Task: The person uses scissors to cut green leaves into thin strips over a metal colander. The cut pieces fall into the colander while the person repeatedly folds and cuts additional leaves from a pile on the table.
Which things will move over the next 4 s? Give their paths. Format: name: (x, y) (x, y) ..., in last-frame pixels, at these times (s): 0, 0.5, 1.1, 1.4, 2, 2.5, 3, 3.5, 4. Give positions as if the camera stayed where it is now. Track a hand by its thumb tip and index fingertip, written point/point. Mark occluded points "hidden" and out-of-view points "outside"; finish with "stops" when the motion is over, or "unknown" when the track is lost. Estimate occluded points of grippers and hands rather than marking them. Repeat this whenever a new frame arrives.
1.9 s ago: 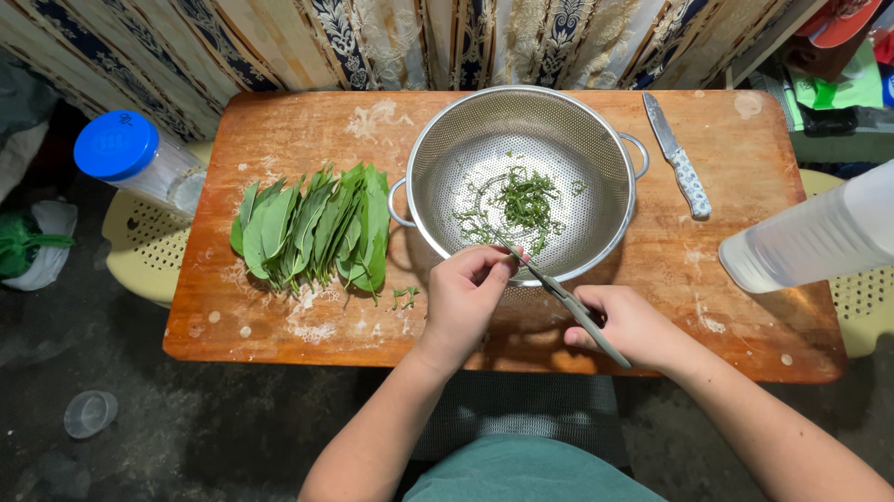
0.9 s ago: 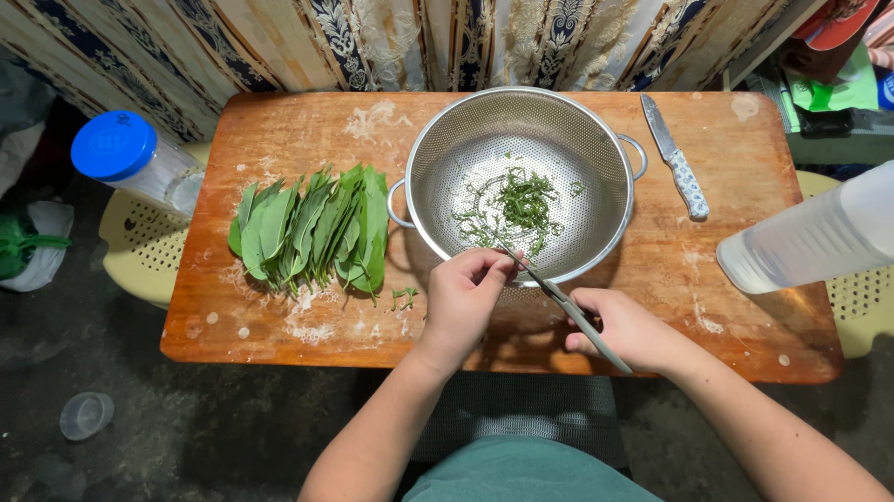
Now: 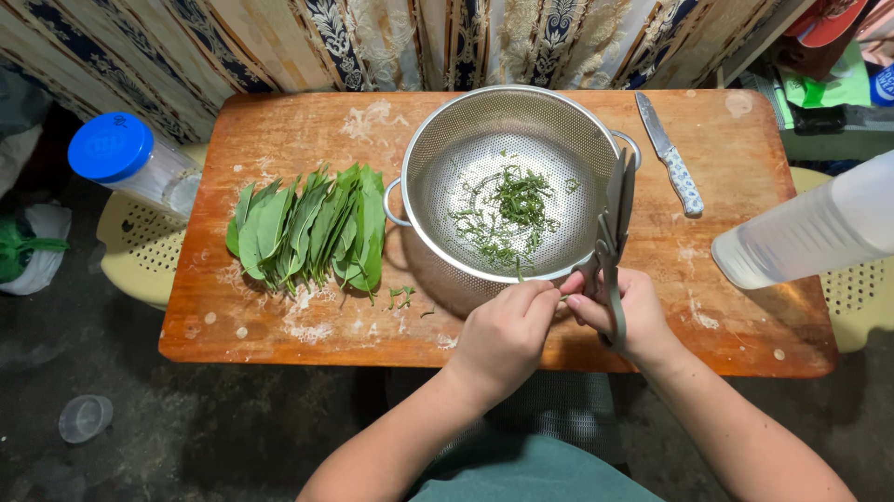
gray-handled scissors: (609, 248) (626, 247) (539, 307) (544, 297) (547, 301) (547, 296) stops
rolled green leaf: (562, 297) (561, 299) (483, 263) (490, 259) (490, 260) (492, 260) (498, 259) stops
left hand: (552, 312)/(553, 294) (543, 307)/(541, 302) (470, 271)/(472, 277) (479, 270)/(484, 273) (480, 270)/(489, 265) (486, 267)/(491, 266) (488, 268)/(494, 269) stops
right hand: (571, 301)/(567, 293) (581, 300)/(581, 300) (550, 358)/(542, 341) (553, 340)/(545, 326) (554, 351)/(564, 327) (553, 340)/(580, 338) (556, 341)/(585, 334) (557, 344)/(581, 332) (555, 349)/(580, 331)

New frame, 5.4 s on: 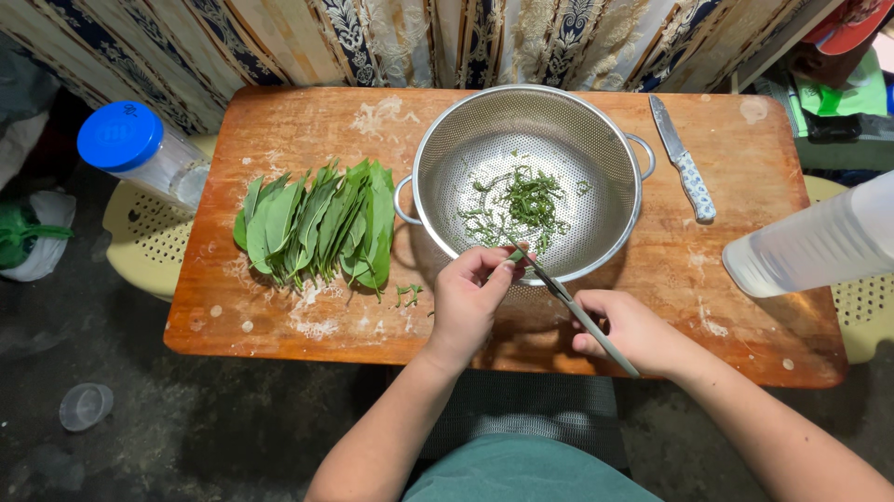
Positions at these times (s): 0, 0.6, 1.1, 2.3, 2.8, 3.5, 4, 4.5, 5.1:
gray-handled scissors: (564, 296) (562, 292) (561, 293) (566, 294) (566, 294) (565, 290) (591, 245) (568, 275) (559, 285)
rolled green leaf: (515, 255) (517, 255) (516, 256) (517, 257) (517, 257) (513, 256) (564, 291) (512, 264) (503, 253)
left hand: (508, 264)/(514, 263) (509, 263)/(513, 265) (509, 263)/(512, 265) (511, 262)/(517, 262) (514, 262)/(519, 261) (512, 262)/(519, 260) (564, 305)/(562, 291) (506, 270)/(510, 264) (497, 266)/(499, 266)
right hand: (567, 350)/(586, 329) (566, 347)/(589, 328) (567, 348)/(590, 327) (568, 342)/(598, 332) (569, 343)/(594, 330) (569, 337)/(610, 324) (570, 297)/(571, 289) (571, 330)/(591, 305) (559, 341)/(588, 306)

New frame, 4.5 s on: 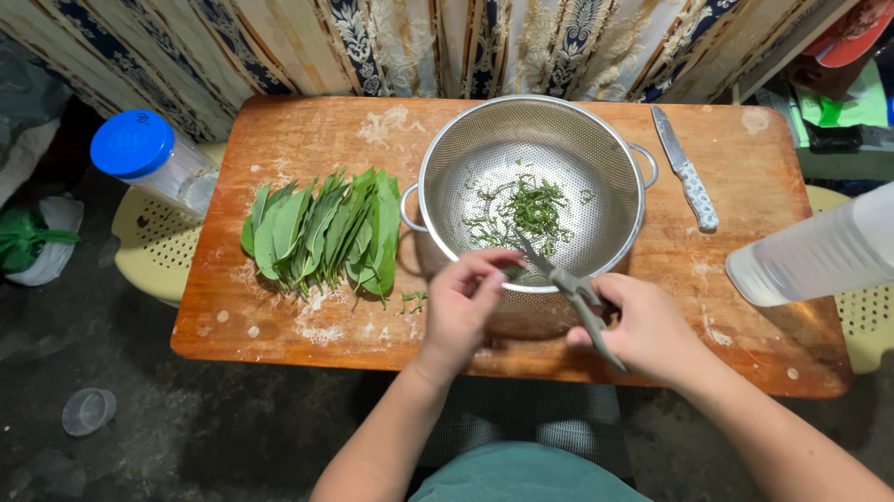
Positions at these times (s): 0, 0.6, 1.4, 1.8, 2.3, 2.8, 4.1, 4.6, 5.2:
gray-handled scissors: (567, 283) (558, 292) (561, 294) (562, 294) (561, 294) (561, 292) (623, 254) (605, 282) (603, 305)
rolled green leaf: (511, 272) (503, 261) (507, 265) (509, 266) (507, 267) (509, 265) (566, 311) (564, 325) (558, 332)
left hand: (506, 278)/(509, 271) (497, 274)/(499, 274) (499, 272)/(503, 273) (497, 272)/(499, 275) (497, 274)/(501, 275) (500, 273)/(503, 277) (556, 320)/(557, 310) (560, 330)/(562, 323) (536, 309)/(558, 324)
right hand: (571, 337)/(590, 312) (559, 349)/(587, 313) (563, 355)/(594, 320) (559, 351)/(587, 303) (563, 344)/(608, 323) (560, 350)/(584, 305) (576, 315)/(572, 300) (571, 329)/(574, 322) (577, 333)/(581, 325)

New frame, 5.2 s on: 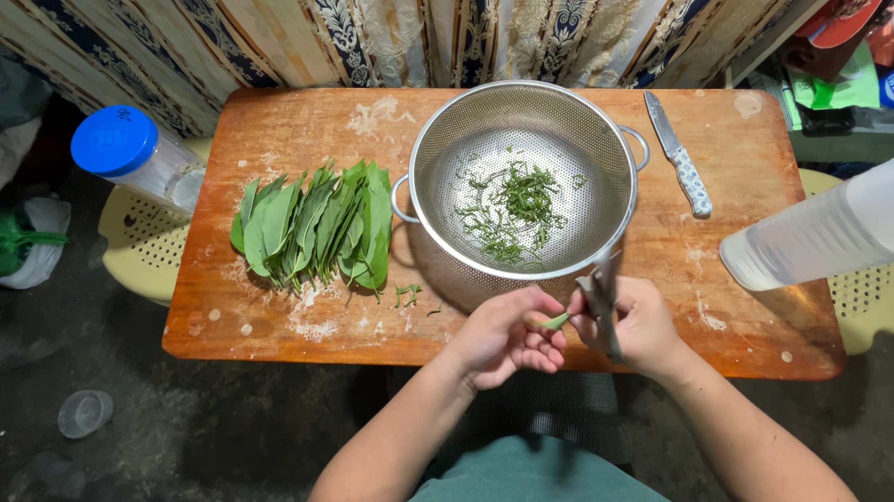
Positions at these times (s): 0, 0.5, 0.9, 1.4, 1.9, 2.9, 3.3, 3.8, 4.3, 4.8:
gray-handled scissors: (601, 293) (604, 264) (623, 268) (553, 299) stops
rolled green leaf: (556, 321) (557, 300) (562, 306) (490, 256) (505, 263) stops
left hand: (533, 298)/(555, 313) (544, 315)/(543, 303) (552, 312)/(555, 296) (480, 264)/(482, 263) (503, 277)/(505, 275) (499, 276)/(502, 273) (501, 274)/(502, 273) (502, 273)/(505, 271) stops
right hand: (575, 321)/(579, 314) (569, 316)/(570, 305) (568, 314)/(568, 308) (557, 362)/(583, 326) (556, 353)/(596, 331) (560, 351)/(595, 335) (562, 354)/(590, 332) (559, 349)/(591, 330) (555, 346)/(597, 328) (560, 357)/(590, 328)

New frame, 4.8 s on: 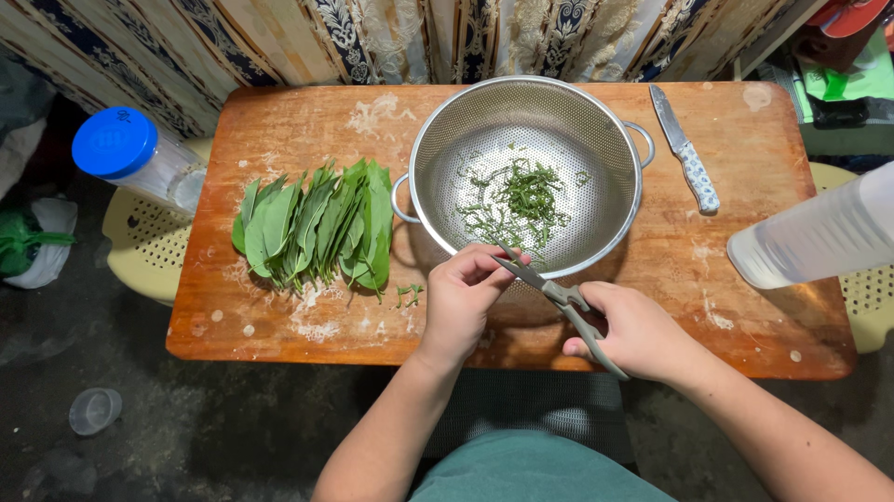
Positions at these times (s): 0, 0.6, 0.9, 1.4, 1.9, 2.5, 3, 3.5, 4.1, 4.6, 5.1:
gray-handled scissors: (557, 293) (558, 295) (560, 294) (607, 252) (596, 265) (586, 297) (554, 294) (614, 246) (620, 253) (612, 245) (600, 248)
rolled green leaf: (510, 264) (511, 264) (514, 266) (567, 303) (576, 310) (540, 296) (505, 266) (565, 289) (563, 296) stops
left hand: (511, 269)/(512, 271) (513, 271)/(516, 272) (516, 274)/(518, 273) (555, 314)/(558, 299) (571, 319)/(568, 305) (531, 295)/(535, 298) (500, 274)/(504, 271) (547, 309)/(551, 288) (557, 303)/(559, 298) stops
right hand: (563, 353)/(593, 325) (566, 355)/(597, 327) (565, 345)/(601, 329) (578, 310)/(577, 302) (578, 315)/(580, 310) (576, 335)/(582, 309) (561, 353)/(592, 326) (575, 307)/(574, 293) (570, 307)/(572, 303) (570, 300)/(569, 299) (565, 304)/(564, 300)

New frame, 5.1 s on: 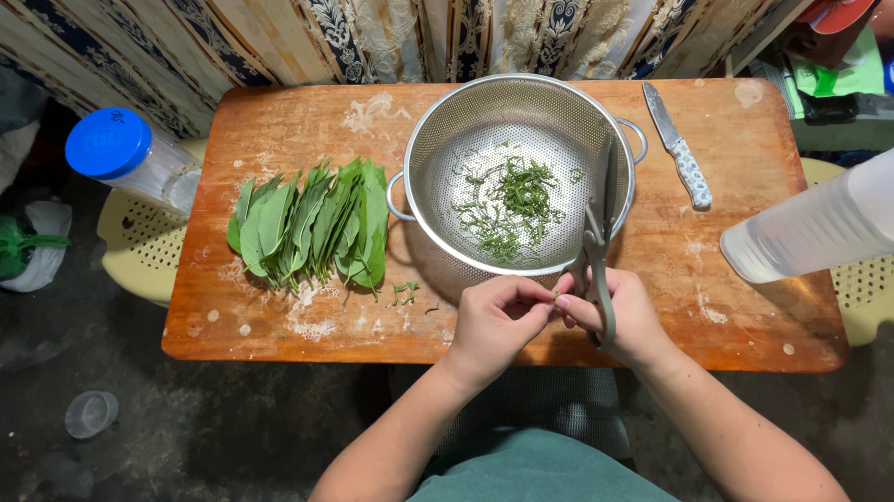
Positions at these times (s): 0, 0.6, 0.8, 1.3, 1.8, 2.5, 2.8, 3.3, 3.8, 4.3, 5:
gray-handled scissors: (595, 245) (597, 268) (578, 293) (549, 291) (553, 296) (554, 293) (554, 292) (572, 283) (573, 278) (566, 302) (566, 307)
rolled green leaf: (555, 297) (551, 298) (518, 270) (497, 261) (502, 256) (504, 259) (505, 265) hidden hidden hidden hidden
left hand: (549, 303)/(553, 297) (543, 302)/(548, 301) (510, 272)/(517, 268) (497, 266)/(496, 260) (497, 258)/(502, 256) (504, 263)/(508, 257) (506, 270)/(516, 263) (471, 249)/(472, 240) (408, 287)/(407, 279) (447, 304)/(444, 295) (524, 331)/(526, 315)
right hand: (561, 301)/(560, 298) (559, 303)/(559, 300) (552, 320)/(561, 295) (551, 350)/(588, 317) (554, 344)/(592, 335) (554, 347)/(590, 329) (552, 345)/(582, 323) (584, 331)/(574, 335) (580, 341)/(565, 299) (609, 325)/(618, 301) (596, 357)/(593, 317)

